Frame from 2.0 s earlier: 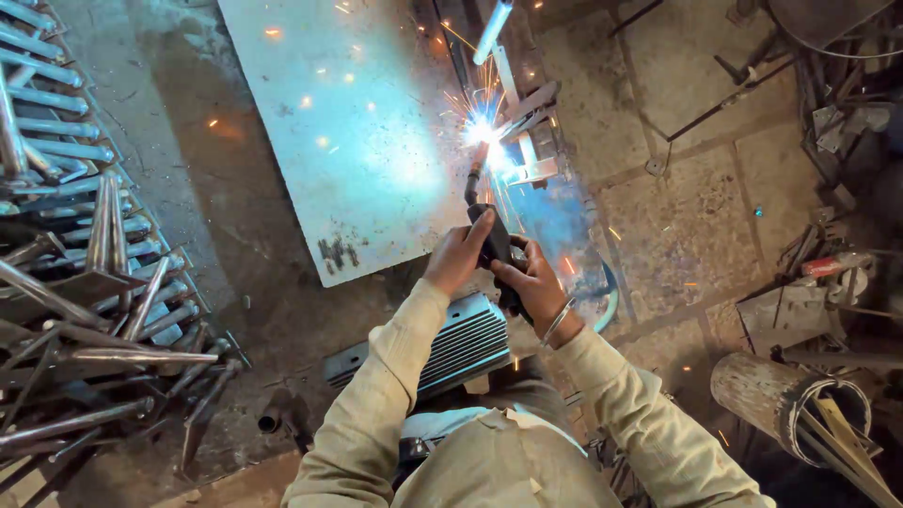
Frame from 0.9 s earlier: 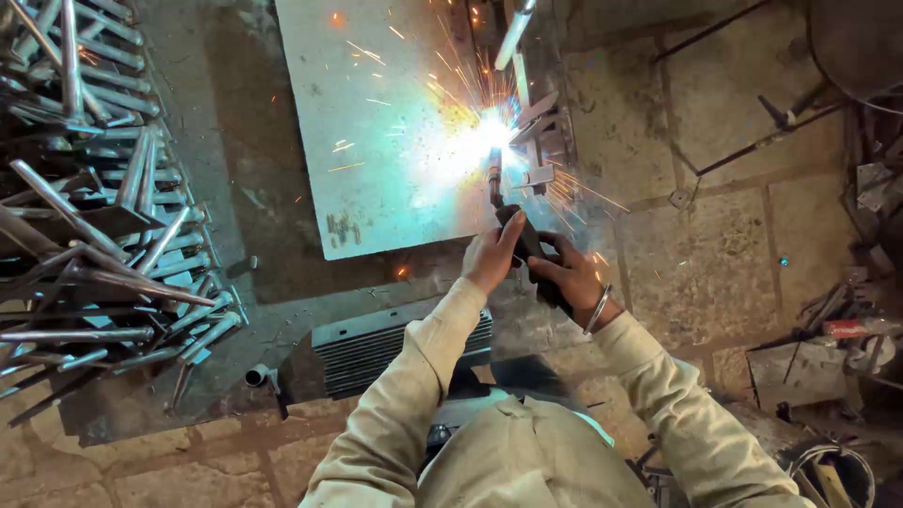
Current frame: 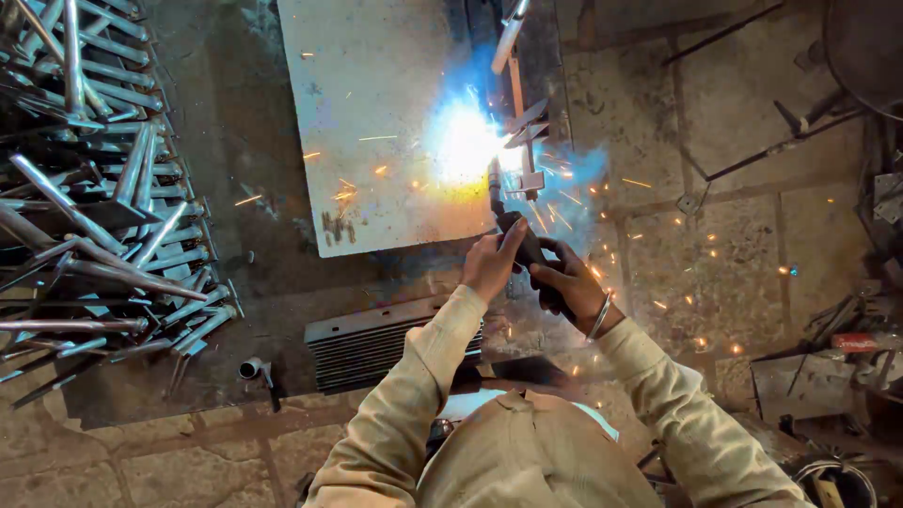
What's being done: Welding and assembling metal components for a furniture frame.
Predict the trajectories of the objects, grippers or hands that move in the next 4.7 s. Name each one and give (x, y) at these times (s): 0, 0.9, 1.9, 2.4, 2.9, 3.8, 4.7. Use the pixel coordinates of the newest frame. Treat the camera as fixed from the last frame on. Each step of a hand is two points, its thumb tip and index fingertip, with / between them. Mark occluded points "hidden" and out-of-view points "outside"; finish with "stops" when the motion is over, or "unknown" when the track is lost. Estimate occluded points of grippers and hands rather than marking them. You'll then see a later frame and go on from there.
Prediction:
black MIG welding torch: (521, 243) (522, 239) (526, 242) (523, 237) (524, 240) (581, 267) (597, 211)
left hand: (522, 223)/(523, 254) (523, 221)/(516, 256) (525, 224)/(508, 261) (524, 221)/(523, 253) (526, 224)/(522, 255) (496, 290)/(494, 315) (590, 250)/(568, 213)
right hand: (535, 268)/(532, 244) (538, 265)/(535, 239) (537, 262)/(537, 236) (538, 263)/(533, 241) (538, 264)/(536, 243) (589, 299)/(585, 263) (600, 206)/(596, 215)

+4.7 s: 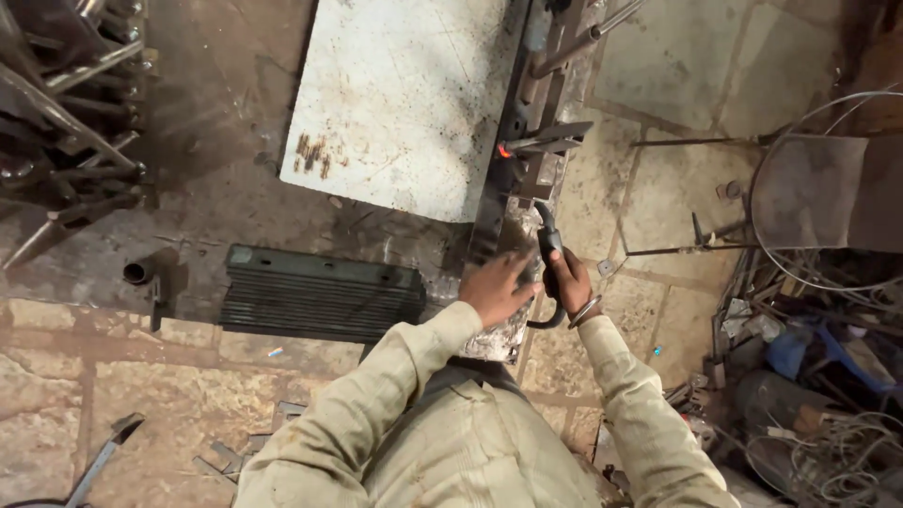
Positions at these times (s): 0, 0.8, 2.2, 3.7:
black MIG welding torch: (549, 254) (547, 223) (523, 216) (823, 257)
left hand: (537, 288)/(528, 246) (568, 265)/(541, 223) (510, 300)/(485, 272) (646, 320)/(619, 293)
right hand: (554, 251)/(546, 258) (548, 227)/(544, 237) (529, 226)/(529, 224) (877, 242)/(799, 245)

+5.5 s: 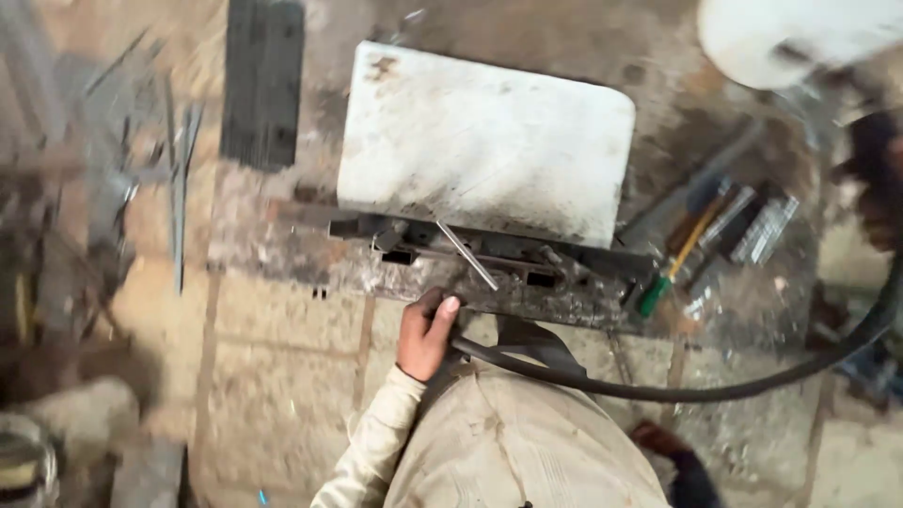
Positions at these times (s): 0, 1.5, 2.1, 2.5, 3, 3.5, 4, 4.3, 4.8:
black MIG welding torch: hidden (529, 167) (521, 178) (523, 173) (526, 184) (541, 184) (538, 180) (523, 162) (511, 148)
steel T-handle clamp screw: (467, 254) (483, 225) (474, 236) (475, 231) (482, 233) (491, 226) (484, 218) (470, 197) (460, 183)
left hand: (453, 300)/(445, 314) (520, 216)/(501, 216) (514, 236)/(492, 233) (513, 229)/(497, 231) (519, 238)/(497, 233) (524, 233)/(504, 229) (511, 223)/(492, 220) (494, 200)/(481, 203) (486, 189)/(469, 187)

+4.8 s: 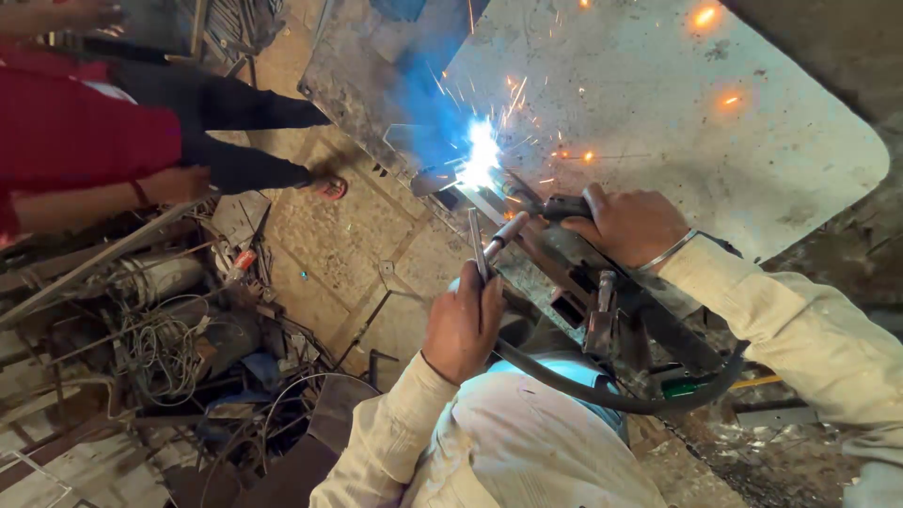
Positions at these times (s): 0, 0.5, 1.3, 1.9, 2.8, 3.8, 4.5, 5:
black MIG welding torch: (569, 207) (551, 202) (518, 236) (529, 241) outside outside outside outside
steel T-handle clamp screw: (478, 248) (463, 245) (448, 272) (450, 265) (472, 262) (472, 262) (625, 127) (627, 153)
left hand: (499, 289)/(483, 270) (483, 284)/(469, 268) (471, 306)/(458, 301) (476, 303)/(461, 284) (475, 305)/(478, 274) (498, 212)/(514, 200) (593, 198)/(639, 115) (621, 162)/(620, 109)
right hand: (567, 227)/(599, 201) (556, 215)/(586, 187) (543, 226)/(571, 197) (548, 211)/(579, 189) outside outside (847, 208)/(891, 198) (809, 312)/(830, 312)

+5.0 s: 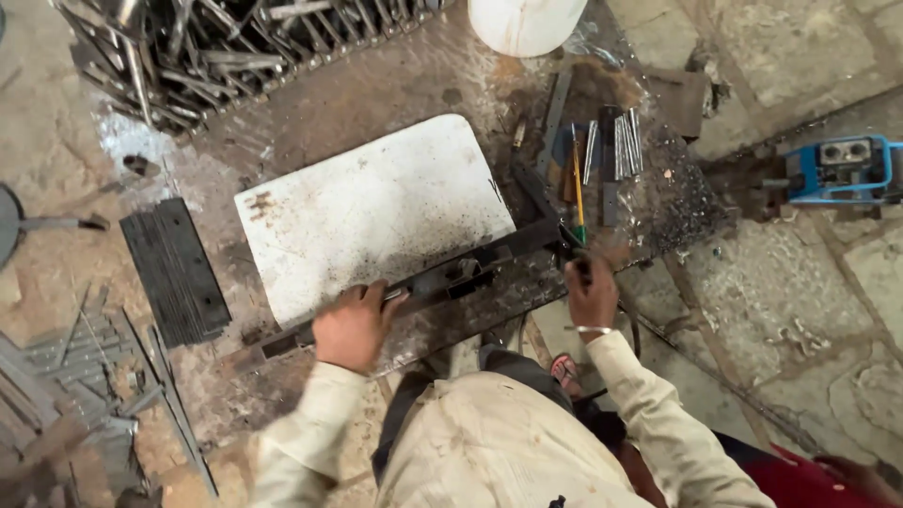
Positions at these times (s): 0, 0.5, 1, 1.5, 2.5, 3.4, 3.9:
steel T-handle clamp screw: (388, 299) (462, 281) (448, 275) (458, 275) stops
left hand: (402, 302)/(378, 284) (349, 322)/(342, 295) (352, 324)/(341, 301) (394, 311)/(374, 288) (388, 307)/(358, 299) (368, 315)/(341, 315) (346, 384)/(364, 396)
right hand: (568, 262)/(578, 251) (443, 278)/(468, 257) (502, 282)/(476, 283) (499, 321)/(506, 303) (538, 263)/(550, 239) (561, 260)/(574, 241) (601, 285)/(601, 290)

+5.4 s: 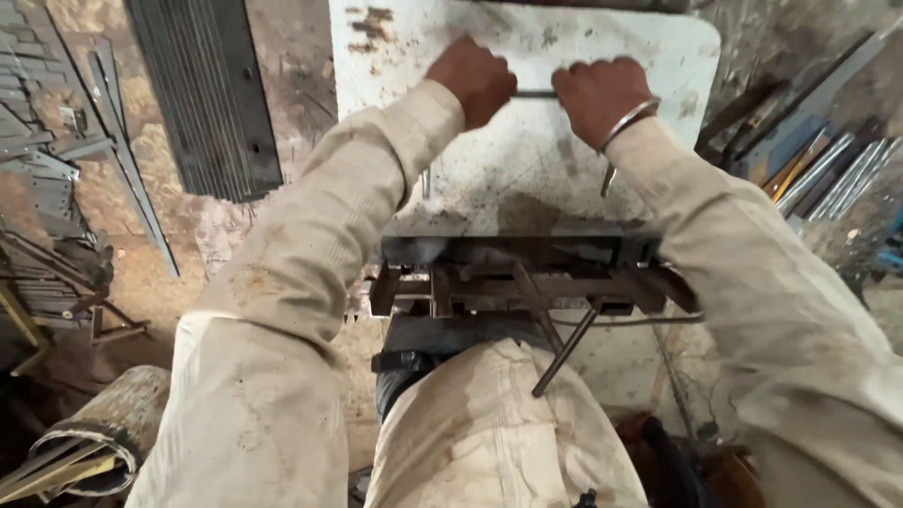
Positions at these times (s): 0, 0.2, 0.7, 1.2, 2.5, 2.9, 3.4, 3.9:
steel flat bar bracket with two legs: (533, 95) (527, 85) (483, 94) (477, 97) (515, 104) (524, 102) (531, 92) (487, 129)
left hand: (495, 100)/(484, 106) (468, 78)/(462, 84) (427, 148)/(407, 155) (404, 194)/(380, 197) (436, 194)/(433, 193) (441, 192)/(429, 192) (445, 184)/(432, 184) (415, 96)/(391, 103)
right hand: (565, 103)/(571, 97) (581, 93)/(588, 87) (600, 243)/(585, 188) (596, 241)/(572, 189) (614, 191)/(632, 188) (609, 198)/(629, 189) (607, 188)/(625, 185) (611, 93)/(628, 90)

